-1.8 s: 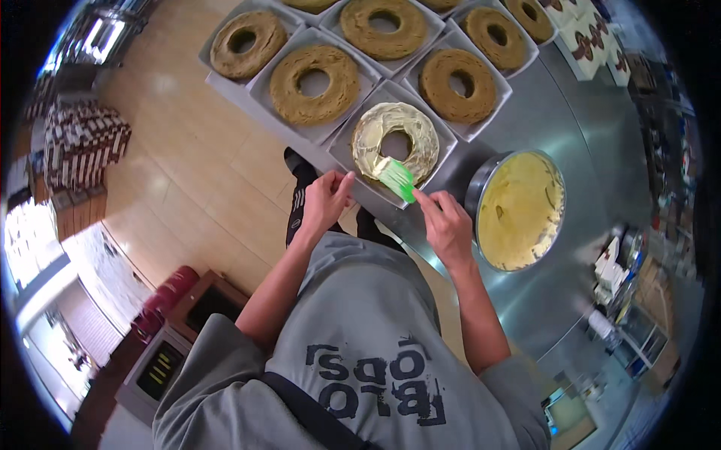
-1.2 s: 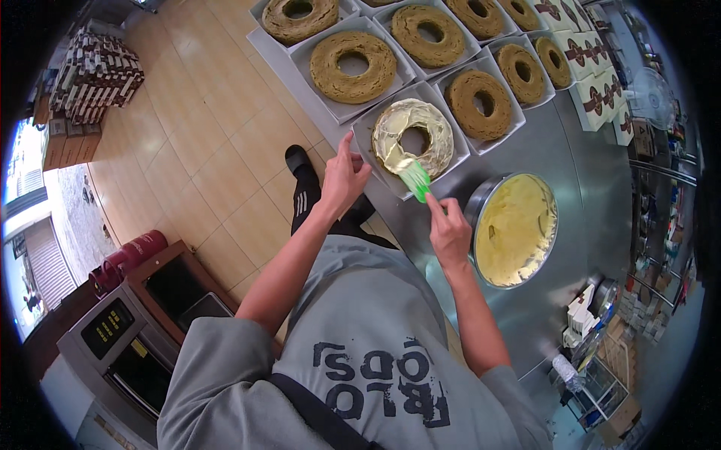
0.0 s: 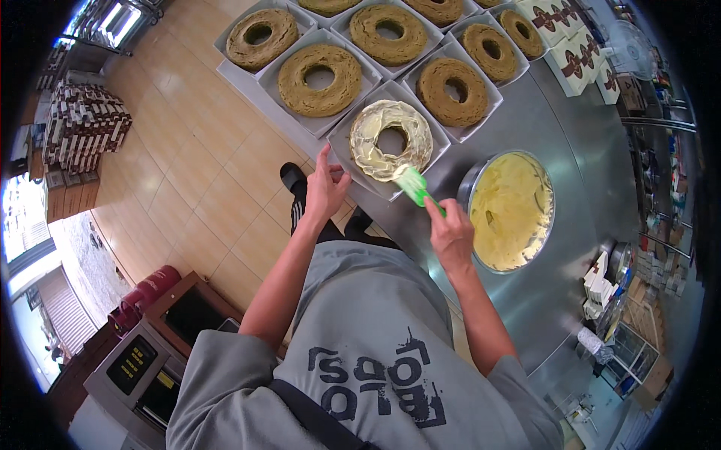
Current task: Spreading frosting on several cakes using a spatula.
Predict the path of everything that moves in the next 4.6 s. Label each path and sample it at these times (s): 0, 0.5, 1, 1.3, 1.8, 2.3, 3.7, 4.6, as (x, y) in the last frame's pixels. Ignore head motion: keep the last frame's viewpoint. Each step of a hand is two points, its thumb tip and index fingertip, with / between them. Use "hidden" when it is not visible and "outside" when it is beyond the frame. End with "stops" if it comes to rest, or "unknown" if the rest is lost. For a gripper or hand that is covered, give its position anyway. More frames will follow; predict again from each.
green spatula: (417, 190) (427, 173) (428, 162) (432, 155) (439, 139) (410, 146) (382, 156) (411, 190)
left hand: (346, 173)/(329, 147) (346, 173)/(329, 146) (348, 172)/(330, 146) (351, 170)/(332, 147) (304, 210)/(293, 196) (275, 299)/(268, 293) (271, 274)/(266, 270) (224, 177)/(225, 175)
right hand: (434, 212)/(424, 196) (450, 185)/(441, 177) (456, 150)/(446, 151) (460, 142)/(449, 145) (457, 133)/(443, 137) (445, 144)/(427, 139) (407, 171)/(399, 156) (413, 222)/(420, 201)

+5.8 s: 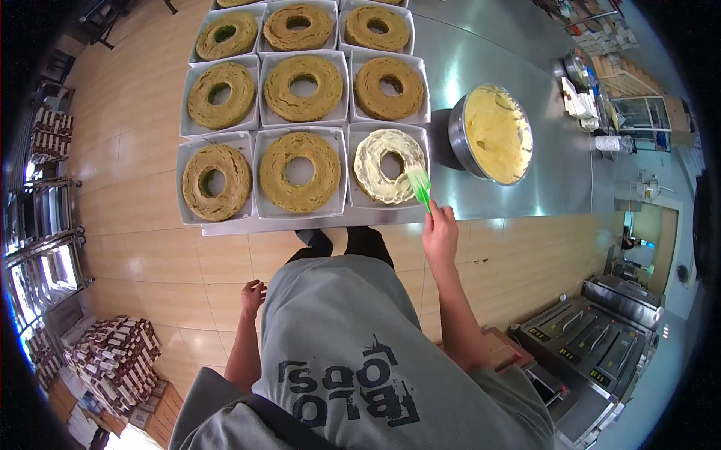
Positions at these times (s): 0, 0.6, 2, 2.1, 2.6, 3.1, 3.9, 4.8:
green spatula: (422, 190) (412, 171) (415, 176) (417, 186) (415, 190) (418, 169) (466, 128) (382, 158)
left hand: (260, 283)/(259, 281) (260, 274)/(260, 273) (256, 285)/(254, 283) (258, 287)/(255, 285) (270, 275)/(269, 273) (281, 278)/(278, 277) (303, 249)/(307, 258) (270, 211)/(267, 212)
right hand: (428, 220)/(429, 204) (435, 182)/(431, 177) (421, 203)/(421, 186) (422, 211)/(423, 194) (424, 220)/(422, 203) (420, 200)/(422, 183) (475, 141)/(473, 138) (410, 176)/(402, 164)

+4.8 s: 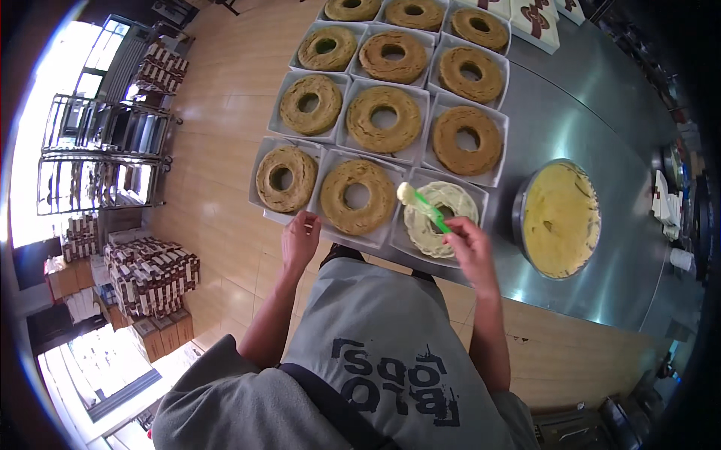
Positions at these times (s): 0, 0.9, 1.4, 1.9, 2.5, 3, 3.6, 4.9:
green spatula: (429, 210) (357, 200) (339, 208) (342, 211) (345, 208) (342, 235) (348, 220) (368, 187)
left hand: (321, 221)/(319, 220) (337, 151)/(339, 151) (340, 153)/(341, 150) (342, 151)/(343, 148) (342, 150)/(343, 148) (340, 150)/(343, 149) (304, 152)/(307, 146) (277, 182)/(283, 178)
right hand: (451, 236)/(446, 222) (374, 228)/(365, 206) (346, 241)/(345, 221) (354, 230)/(353, 213) (348, 239)/(350, 223) (350, 260)/(353, 245) (352, 243)/(352, 226) (382, 222)/(378, 204)

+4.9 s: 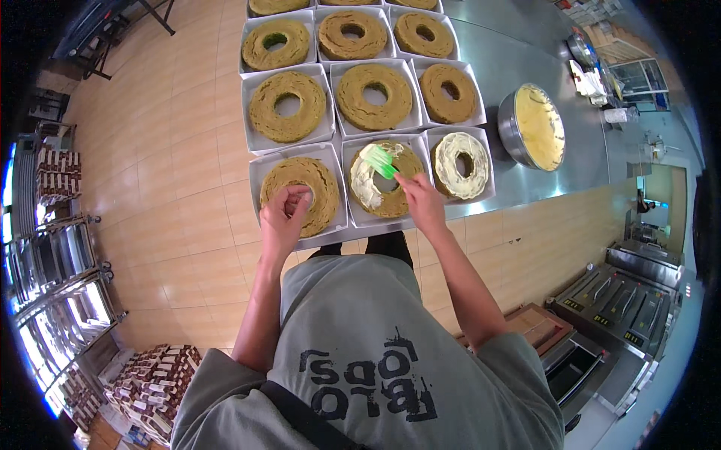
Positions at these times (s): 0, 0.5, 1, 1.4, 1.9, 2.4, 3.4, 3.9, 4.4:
green spatula: (385, 168) (394, 166) (378, 201) (381, 199) (512, 167) (510, 121) (420, 158) (438, 177) (429, 164)
left hand: (307, 201)/(309, 193) (329, 168)/(331, 161) (319, 169)/(320, 162) (317, 172)/(319, 164) (328, 169)/(328, 161) (435, 175)/(432, 168) (376, 225)/(387, 232) (362, 248)/(372, 249) (370, 261)/(378, 262)
right hand: (415, 193)/(405, 178) (409, 195)/(402, 178) (401, 215)/(393, 199) (400, 223)/(393, 208) (513, 205)/(515, 185) (519, 136)/(516, 137) (454, 160)/(438, 152) (466, 171)/(447, 168) (455, 158)/(436, 157)

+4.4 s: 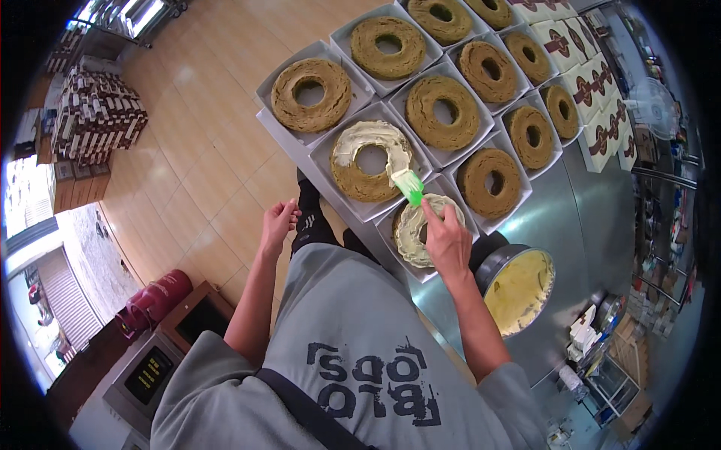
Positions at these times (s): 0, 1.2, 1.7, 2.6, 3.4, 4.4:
green spatula: (413, 193) (407, 182) (390, 208) (382, 209) (379, 164) (352, 206)
left hand: (292, 200)/(296, 209) (275, 226)/(276, 232) (268, 213)/(269, 219) (282, 162)/(279, 166) (422, 131)/(420, 127) (408, 130)/(412, 129)
right hand: (435, 217)/(424, 195) (414, 209)/(414, 190) (392, 232)/(397, 214) (384, 234)/(391, 213) (363, 198)/(373, 182) (316, 217)/(341, 214)

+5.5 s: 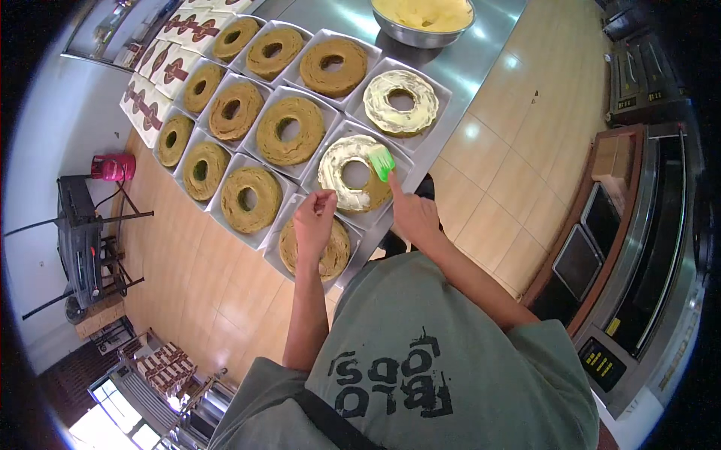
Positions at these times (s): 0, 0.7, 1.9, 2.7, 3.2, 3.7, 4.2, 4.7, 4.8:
green spatula: (384, 168) (426, 16) (411, 44) (398, 199) (394, 176) (388, 172) (404, 196) (401, 182) (387, 165)
left hand: (333, 201)/(331, 197) (309, 202)/(302, 199) (289, 214)/(284, 211) (318, 204)/(315, 201) (315, 215)/(313, 214) (314, 218)/(312, 214) stops
right hand: (400, 209)/(395, 183) (447, 23)/(444, 19) (432, 47)/(425, 50) (425, 202)/(412, 192) (422, 194)/(410, 187) (416, 178)/(405, 172) (427, 204)/(417, 195) (425, 188)/(416, 178) (413, 173)/(402, 164)

